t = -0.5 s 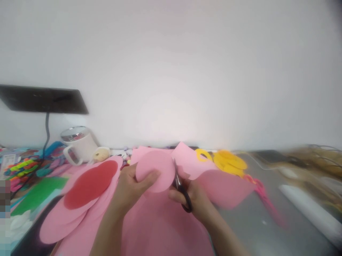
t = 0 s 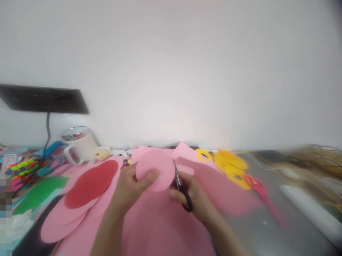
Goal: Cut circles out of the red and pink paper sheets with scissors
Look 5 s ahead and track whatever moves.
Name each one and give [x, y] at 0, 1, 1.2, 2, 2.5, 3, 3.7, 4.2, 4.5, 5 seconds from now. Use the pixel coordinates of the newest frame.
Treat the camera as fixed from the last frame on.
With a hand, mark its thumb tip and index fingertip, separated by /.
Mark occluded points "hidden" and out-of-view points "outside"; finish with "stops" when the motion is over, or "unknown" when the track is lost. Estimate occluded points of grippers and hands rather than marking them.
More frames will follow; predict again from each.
small pink paper circle: [156, 170] [155, 172] [155, 173] [150, 168] [114, 160] [125, 149] [153, 154] [151, 154] [154, 155] [161, 158]
black-handled scissors: [181, 187] [180, 187] [179, 188] [181, 183] [177, 186] [172, 185] [173, 183] [175, 183] [182, 182] [189, 176]
left hand: [158, 170]/[150, 184] [158, 173]/[150, 183] [158, 172]/[151, 182] [152, 167]/[141, 183] [116, 156]/[122, 159] [125, 150]/[143, 147] [159, 159]/[167, 167] [158, 158]/[162, 171] [160, 158]/[162, 174] [164, 160]/[164, 181]
right hand: [167, 194]/[174, 191] [161, 194]/[174, 190] [162, 194]/[174, 190] [169, 190]/[170, 185] [167, 193]/[166, 187] [159, 187]/[162, 185] [162, 184]/[163, 186] [161, 182]/[163, 179] [167, 178]/[169, 174] [176, 172]/[180, 169]

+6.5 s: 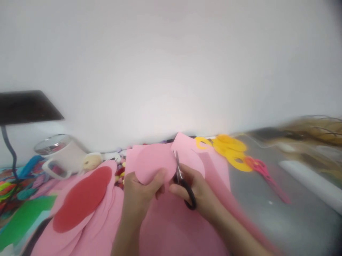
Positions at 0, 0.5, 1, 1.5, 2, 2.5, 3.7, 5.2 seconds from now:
small pink paper circle: [156, 164] [154, 165] [155, 166] [155, 167] [151, 169] [153, 171] [152, 166] [153, 166]
left hand: [164, 170]/[160, 195] [165, 172]/[160, 197] [166, 174]/[163, 198] [165, 174]/[161, 201] [161, 175]/[155, 205] [163, 177]/[155, 209] [163, 171]/[161, 191] [163, 169]/[160, 196]
right hand: [166, 189]/[171, 184] [166, 194]/[172, 186] [169, 192]/[170, 188] [169, 194]/[172, 186] [164, 200]/[174, 187] [165, 200]/[174, 187] [168, 195]/[172, 192] [165, 199]/[167, 193]

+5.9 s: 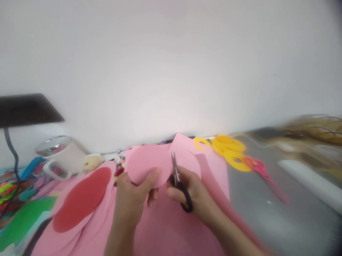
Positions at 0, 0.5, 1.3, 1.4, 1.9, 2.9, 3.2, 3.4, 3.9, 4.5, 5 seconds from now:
small pink paper circle: [150, 166] [151, 168] [150, 170] [150, 170] [150, 170] [149, 170] [149, 169] [149, 170] [152, 173] [158, 169] [149, 168]
black-handled scissors: [178, 184] [177, 185] [177, 186] [177, 187] [177, 186] [177, 187] [177, 187] [178, 187] [189, 175] [188, 176] [177, 185]
left hand: [161, 174]/[153, 198] [159, 172]/[150, 203] [159, 175]/[147, 204] [159, 175]/[147, 204] [159, 175]/[145, 205] [158, 174]/[144, 205] [158, 174]/[143, 206] [157, 174]/[143, 208] [159, 176]/[145, 207] [161, 169]/[158, 196] [154, 168]/[149, 199]
right hand: [161, 192]/[171, 187] [160, 198]/[167, 187] [159, 200]/[169, 187] [159, 201]/[170, 187] [159, 200]/[170, 187] [158, 203]/[171, 189] [159, 201]/[170, 190] [160, 199]/[170, 189] [171, 173]/[174, 168] [168, 175]/[176, 173] [160, 198]/[172, 186]

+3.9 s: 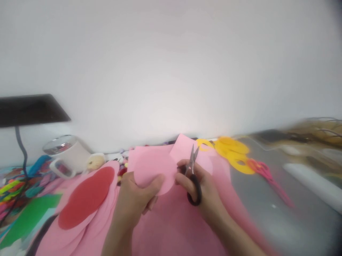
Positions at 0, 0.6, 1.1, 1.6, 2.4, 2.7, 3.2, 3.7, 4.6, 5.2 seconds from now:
small pink paper circle: [156, 173] [161, 169] [153, 168] [154, 169] [155, 170] [153, 170] [153, 170] [153, 171] stops
black-handled scissors: [192, 176] [192, 176] [181, 186] [181, 186] [181, 187] [180, 187] [181, 188] [187, 179] [181, 185] [181, 187]
left hand: [163, 176]/[149, 206] [164, 169]/[162, 196] [158, 168]/[153, 199] [163, 172]/[155, 201] [161, 172]/[154, 208] [160, 171]/[152, 208] [161, 171]/[151, 209] [160, 173]/[151, 207] [157, 172]/[144, 202] [157, 174]/[143, 203]
right hand: [174, 174]/[177, 169] [171, 176]/[179, 174] [164, 197]/[176, 186] [164, 198]/[171, 186] [164, 197]/[172, 191] [163, 199]/[171, 188] [163, 200]/[172, 189] [172, 182]/[175, 177] [165, 199]/[174, 187] [165, 203]/[175, 189]

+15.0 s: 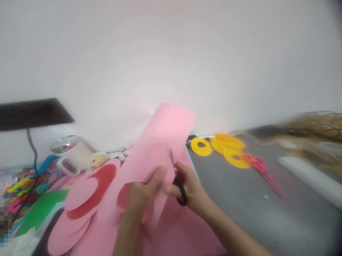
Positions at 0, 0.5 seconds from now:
left hand: [160, 165]/[157, 173] [161, 163]/[151, 158]

